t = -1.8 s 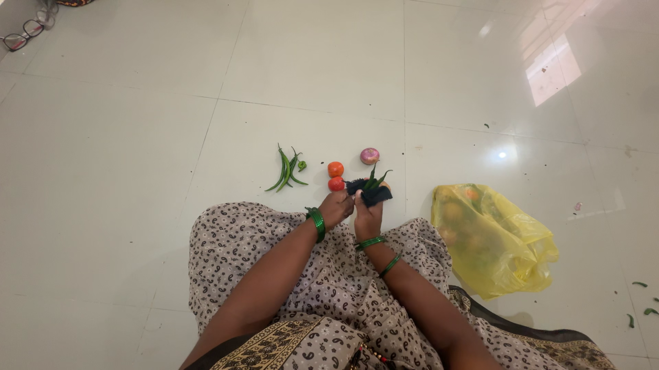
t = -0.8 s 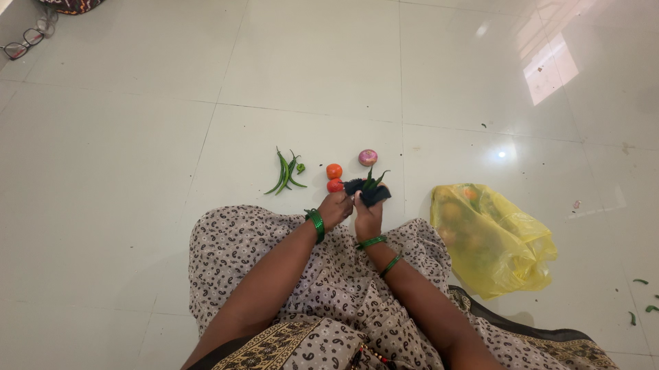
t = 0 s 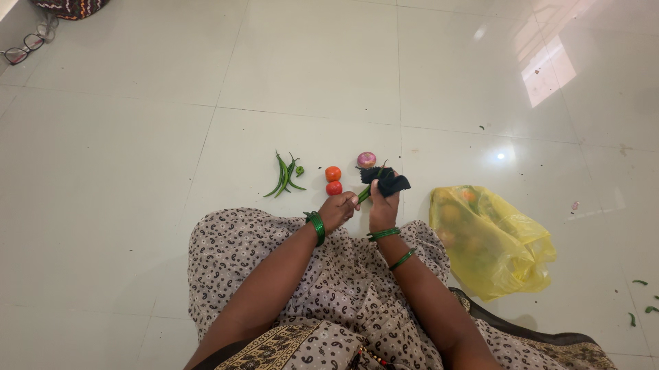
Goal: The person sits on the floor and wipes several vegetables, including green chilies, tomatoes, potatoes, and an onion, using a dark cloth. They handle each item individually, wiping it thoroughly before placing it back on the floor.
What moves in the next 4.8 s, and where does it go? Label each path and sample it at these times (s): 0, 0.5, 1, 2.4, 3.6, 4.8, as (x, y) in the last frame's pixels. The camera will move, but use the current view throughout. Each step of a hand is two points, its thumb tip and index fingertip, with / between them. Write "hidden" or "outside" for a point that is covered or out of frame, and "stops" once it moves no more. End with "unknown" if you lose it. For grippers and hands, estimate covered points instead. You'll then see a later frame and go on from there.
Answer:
dark cloth: (388, 181) (369, 196) (382, 189) (381, 180) (375, 220) (377, 219)
bunch of green chilies: (368, 190) (366, 188) (376, 180) (367, 180) (284, 172) (288, 175)
left hand: (357, 197)/(357, 209) (351, 199)/(346, 210) (358, 199)/(360, 211) (354, 192)/(356, 205) (282, 184)/(284, 193) (285, 188)/(285, 194)
right hand: (376, 183)/(382, 172) (355, 196)/(357, 189) (370, 187)/(374, 178) (366, 180)/(374, 163) (377, 226)/(378, 214) (379, 225)/(380, 214)

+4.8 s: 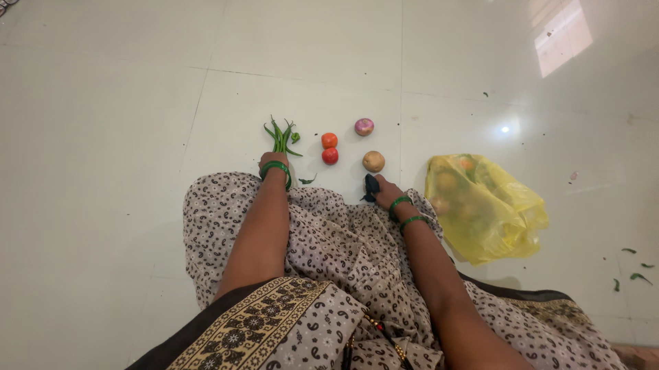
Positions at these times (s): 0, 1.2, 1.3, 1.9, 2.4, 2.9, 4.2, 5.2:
dark cloth: (371, 187) (546, 260) (529, 260) hidden hidden (485, 227) (378, 139) (341, 150)
brown potato: hidden hidden hidden hidden hidden hidden (361, 162) (343, 160)
left hand: (277, 155)/(278, 161) (331, 170)/(319, 166) (332, 170)/(321, 167) (333, 171)/(322, 167) (331, 171)/(321, 166) (332, 171)/(321, 167) (368, 169)/(362, 155) (355, 163)/(347, 143)
right hand: (372, 193)/(374, 182) (509, 247)/(531, 252) (493, 243)/(508, 250) (462, 215)/(468, 205) (456, 216)/(474, 215) (480, 226)/(485, 225) (375, 149)/(383, 128) (352, 152)/(346, 139)

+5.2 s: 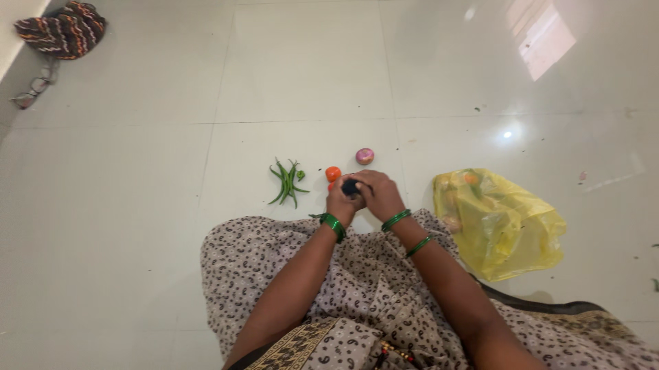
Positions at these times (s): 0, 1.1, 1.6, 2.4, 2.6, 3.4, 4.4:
dark cloth: (350, 187) (362, 177) (362, 180) (368, 178) (375, 173) (359, 187) (369, 177)
brown potato: (353, 195) (352, 187) (351, 172) (351, 173) (361, 182) (351, 171) (356, 182)
left hand: (365, 196)/(355, 179) (365, 187)/(358, 166) (356, 181)/(349, 166) (353, 174)/(354, 160) (358, 179)/(358, 165) (341, 170)/(347, 169) (348, 174)/(358, 171)
right hand: (360, 187)/(353, 176) (363, 177)/(366, 160) (361, 180)/(362, 169) (364, 178)/(366, 168) (372, 171)/(372, 164) (354, 188)/(354, 178) (366, 175)/(368, 166)

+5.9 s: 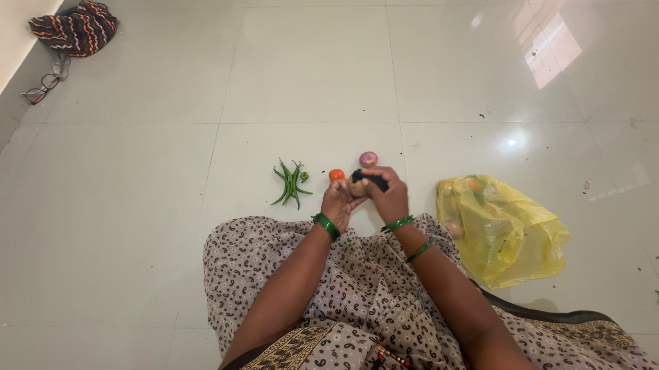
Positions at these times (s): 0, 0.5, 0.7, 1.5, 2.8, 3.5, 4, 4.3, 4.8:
dark cloth: (371, 180) (364, 185) (367, 181) (363, 181) (374, 178) (369, 180) (353, 189) (364, 185) (374, 181)
left hand: (344, 178)/(353, 180) (348, 181)/(357, 181) (351, 182)/(358, 175) (357, 185)/(361, 176) (357, 186)/(358, 174) (347, 180)/(357, 174) (342, 179)/(352, 178) (353, 185)/(356, 176) (356, 187)/(363, 182)
right hand: (365, 182)/(365, 173) (361, 187)/(358, 177) (363, 182)/(363, 173) (362, 181)/(359, 172) (371, 176)/(368, 170) (368, 177)/(366, 171) (357, 189)/(354, 180) (361, 183)/(362, 173) (374, 170)/(369, 156)

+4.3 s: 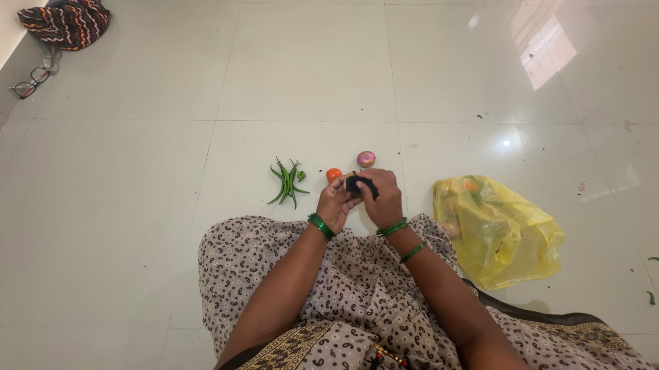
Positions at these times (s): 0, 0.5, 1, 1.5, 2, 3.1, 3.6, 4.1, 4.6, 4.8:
dark cloth: (361, 185) (371, 181) (401, 162) (366, 181) (348, 180) (367, 178) (377, 173) (354, 173) stops
right hand: (358, 183)/(360, 173) (372, 170)/(367, 156) (412, 152)/(439, 130) (366, 178)/(366, 172) (360, 182)/(350, 161) (373, 179)/(370, 152) (385, 168)/(393, 141) (353, 192)/(348, 185) (348, 198)/(341, 179) (350, 192)/(345, 177)

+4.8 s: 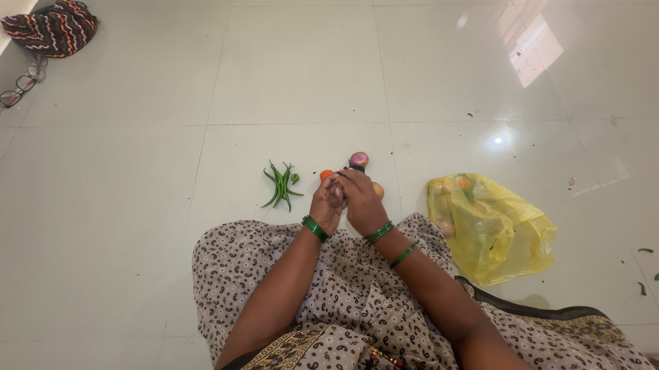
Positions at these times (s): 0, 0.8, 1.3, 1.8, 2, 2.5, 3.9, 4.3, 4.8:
dark cloth: (352, 171) (348, 170) (353, 180) (354, 174) (347, 180) (346, 176) (344, 180) (350, 185) (356, 187)
left hand: (343, 188)/(343, 173) (334, 179)/(346, 180) (339, 184)/(346, 177) (325, 179)/(338, 175) (334, 184)/(344, 177) (329, 178)/(341, 182) (334, 181)/(335, 173) (342, 186)/(346, 177) (348, 191)/(349, 175)
right hand: (345, 192)/(339, 177) (344, 195)/(335, 177) (359, 182)/(349, 172) (347, 193)/(342, 174) (350, 185)/(343, 170) (340, 198)/(333, 178) (344, 196)/(340, 174) (354, 187)/(345, 171) (360, 186)/(347, 176)

